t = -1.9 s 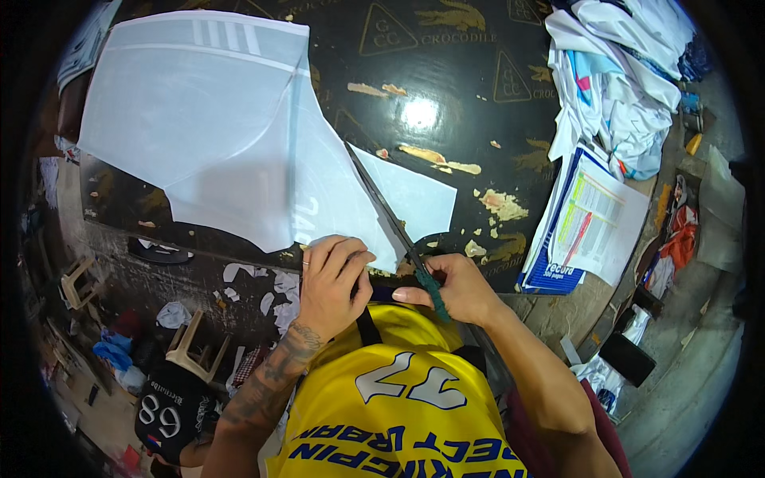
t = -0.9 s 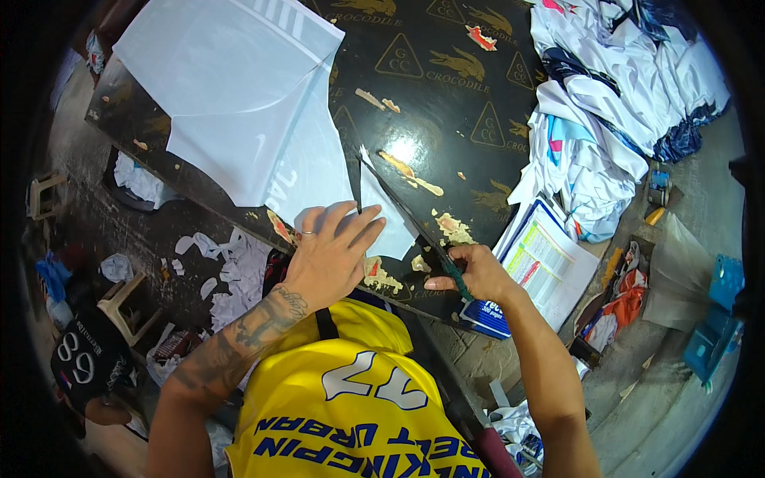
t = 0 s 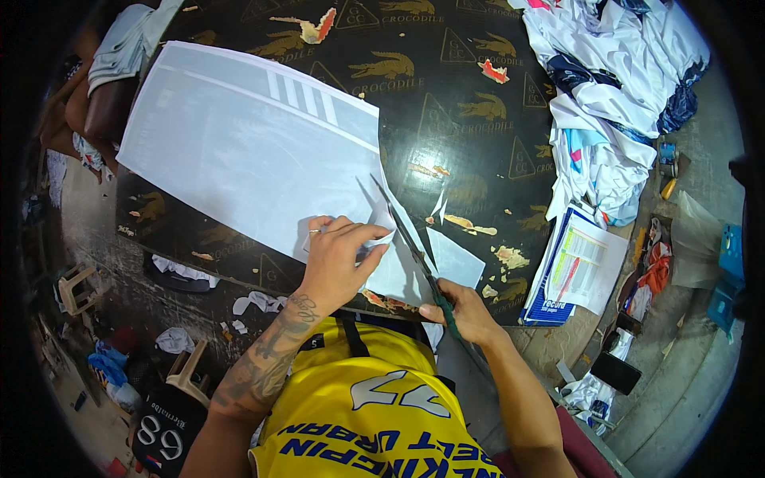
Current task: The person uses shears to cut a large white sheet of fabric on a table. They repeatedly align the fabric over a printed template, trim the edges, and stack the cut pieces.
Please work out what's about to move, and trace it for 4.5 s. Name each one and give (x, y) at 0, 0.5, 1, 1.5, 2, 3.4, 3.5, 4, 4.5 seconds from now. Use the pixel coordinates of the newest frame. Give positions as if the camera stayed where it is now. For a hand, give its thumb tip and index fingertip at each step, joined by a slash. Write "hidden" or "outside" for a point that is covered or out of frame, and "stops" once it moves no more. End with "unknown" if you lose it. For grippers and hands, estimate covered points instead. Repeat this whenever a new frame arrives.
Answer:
large green-handled shears: (421, 261) (409, 257) (399, 256) (384, 236) (377, 216) (569, 274) stops
white fabric scrap: (457, 261) (457, 261) (457, 261) (457, 261) (457, 261) (457, 261) (454, 264) (549, 295) (408, 312)
left hand: (382, 249)/(383, 237) (380, 251)/(382, 239) (355, 248)/(360, 233) (348, 249)/(357, 235) (340, 253)/(346, 243) (441, 173)/(447, 147) (385, 136)/(366, 99) (494, 286)/(501, 251) (414, 312)/(412, 278)
right hand: (417, 311)/(436, 304) (401, 309)/(416, 307) (380, 309)/(402, 314) (361, 290)/(384, 303) (348, 270)/(371, 287) (529, 295)/(539, 285) (471, 276)/(480, 254) (574, 278)/(574, 283) (431, 294)/(446, 282)

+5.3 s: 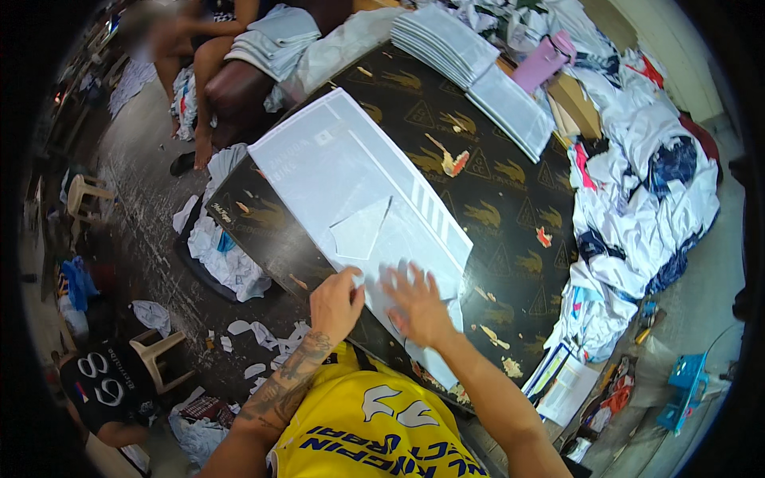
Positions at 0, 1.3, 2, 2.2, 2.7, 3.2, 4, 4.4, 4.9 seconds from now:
white jersey panel with faint stripes: (359, 209) (348, 230) (353, 231) (346, 228) (352, 217) (349, 214) (447, 43) stops
white sheet with navy PHANTOM print: hidden hidden hidden hidden hidden hidden hidden (607, 246) (624, 269)
left hand: (361, 289)/(354, 274) (298, 224)/(294, 219) (321, 331)/(316, 323) (286, 260)/(284, 259) (299, 211)/(298, 211) (307, 233)/(291, 221) (411, 13)/(404, 8) (395, 223)/(402, 174) (376, 232)/(389, 166)
right hand: (393, 312)/(385, 284) (346, 139)/(363, 139) (428, 287)/(431, 293) (423, 252)/(425, 249) (425, 222)/(427, 223) (405, 202)/(419, 201) (488, 67)/(496, 73) (576, 229)/(579, 237) (615, 285)/(609, 287)

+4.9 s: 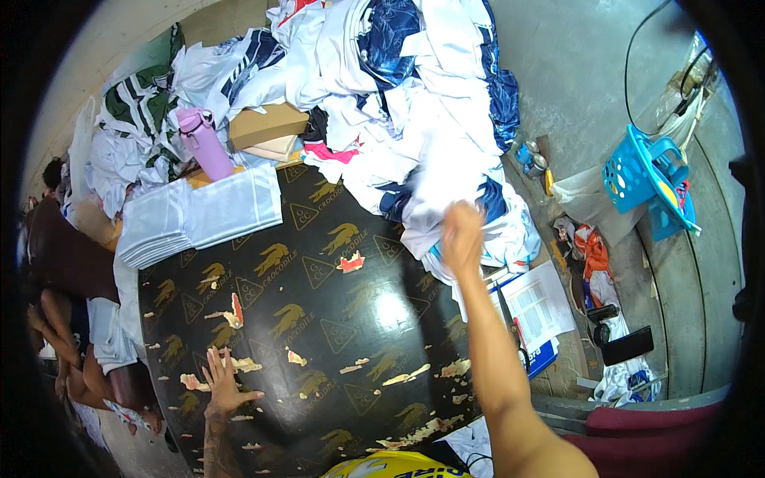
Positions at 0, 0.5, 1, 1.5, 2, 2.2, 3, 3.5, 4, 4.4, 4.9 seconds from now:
large green-handled shears: (518, 335) (518, 335) (518, 335) (518, 335) (518, 335) (518, 335) (517, 317) (453, 446) (406, 441) (366, 431) (310, 416)
white sheet with navy XERXES 216 print: hidden (246, 470) hidden outside (210, 471) (209, 460) (229, 436) (248, 449) (245, 443) stops
white sheet with navy PHANTOM print: (440, 191) (346, 403) (234, 346) (290, 403) (240, 389) (259, 384) (286, 322) (304, 346) (311, 338) (309, 327) (311, 319)
left hand: (264, 396)/(223, 350) (221, 439)/(189, 430) unknown
right hand: (448, 217)/(447, 223) (316, 439)/(295, 399) (322, 319)/(292, 271) (279, 254)/(264, 184) (365, 474)/(367, 439) (345, 423)/(351, 386) (522, 346)/(528, 335) (478, 470)/(479, 451) (433, 468)/(452, 452) (395, 462)/(419, 441) (332, 447)/(359, 433)

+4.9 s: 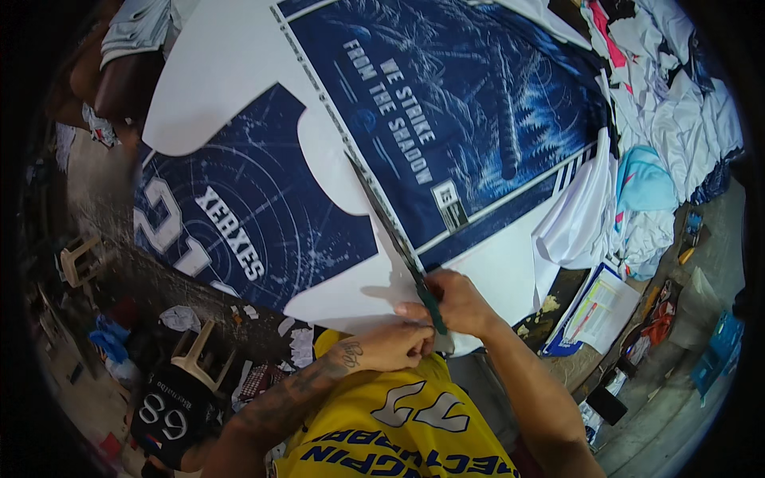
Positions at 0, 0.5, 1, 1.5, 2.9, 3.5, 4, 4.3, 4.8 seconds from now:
large green-handled shears: (404, 251) (361, 173) (308, 84) (288, 26) (588, 311) stops
white sheet with navy XERXES 216 print: (239, 215) (243, 219) (250, 220) (221, 171) (289, 312) (343, 223) (373, 190) (384, 152) (385, 151)
white sheet with navy PHANTOM print: (454, 125) (457, 120) (472, 139) (689, 158) stops
left hand: (421, 360)/(425, 347) (437, 358)/(435, 346) (446, 371)/(444, 364) (278, 196)/(250, 152) (260, 340)/(266, 302) (237, 177)/(210, 141) (266, 32)/outside outside (173, 241)/(185, 243)
right hand: (396, 310)/(421, 301) (349, 241)/(400, 253) (274, 125)/(335, 157) (247, 46)/(303, 59) (436, 334)/(465, 256) (501, 323)/(521, 312) (524, 190)/(559, 162) (533, 134)/(562, 114) (456, 344)/(461, 338)

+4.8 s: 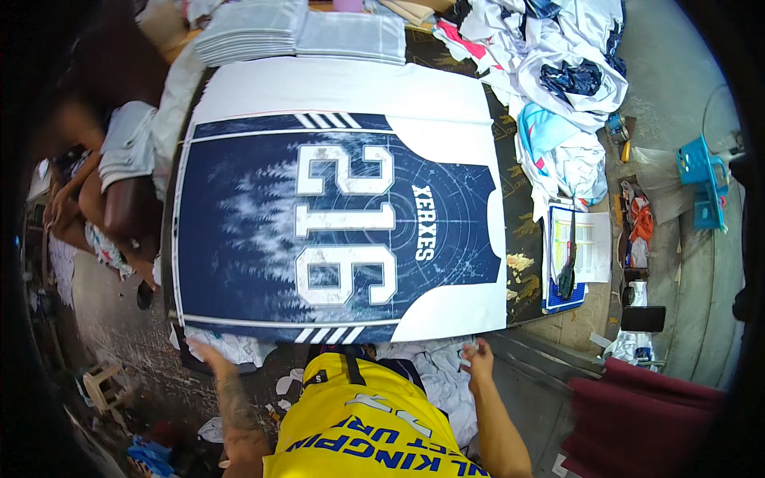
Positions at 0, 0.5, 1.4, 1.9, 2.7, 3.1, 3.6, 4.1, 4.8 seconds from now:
white sheet with navy XERXES 216 print: (341, 209) (330, 252) (343, 206) (343, 205) (337, 224) (328, 213) (349, 226) (369, 221) (374, 227)
left hand: (196, 328)/(207, 333) (203, 393)/(184, 384) (220, 120)/(213, 123) (231, 116)/(218, 110) (185, 301)/(164, 293) (225, 189)/(217, 169) (312, 200)/(308, 162) (466, 211)/(468, 179) (232, 334)/(214, 318)
right hand: (469, 344)/(472, 338) (501, 383)/(509, 372) (516, 157)/(519, 171) (501, 155)/(510, 160) (505, 310)/(510, 310) (459, 226)/(451, 202) (488, 312)/(498, 314) (490, 312)/(492, 323) (563, 99)/(563, 107)

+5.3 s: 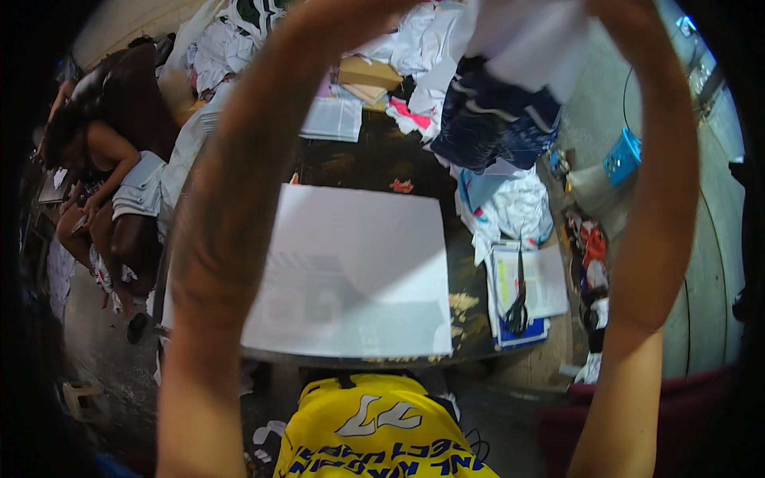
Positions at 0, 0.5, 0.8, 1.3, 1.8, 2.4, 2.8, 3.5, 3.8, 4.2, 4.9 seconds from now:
white sheet with navy PHANTOM print: (508, 96) (278, 256) (280, 384) (286, 309) (298, 291) (305, 293) (310, 287) (310, 318) (302, 304) (313, 292) (310, 298)
right hand: outside (589, 195)/(596, 152) (473, 365)/(468, 353) (527, 256)/(527, 247) (456, 218)/(458, 216) (414, 380)/(422, 355) (443, 392)/(458, 374) (423, 423)/(428, 415) (461, 358)/(464, 346) (449, 238)/(451, 248) (439, 243)/(449, 236)

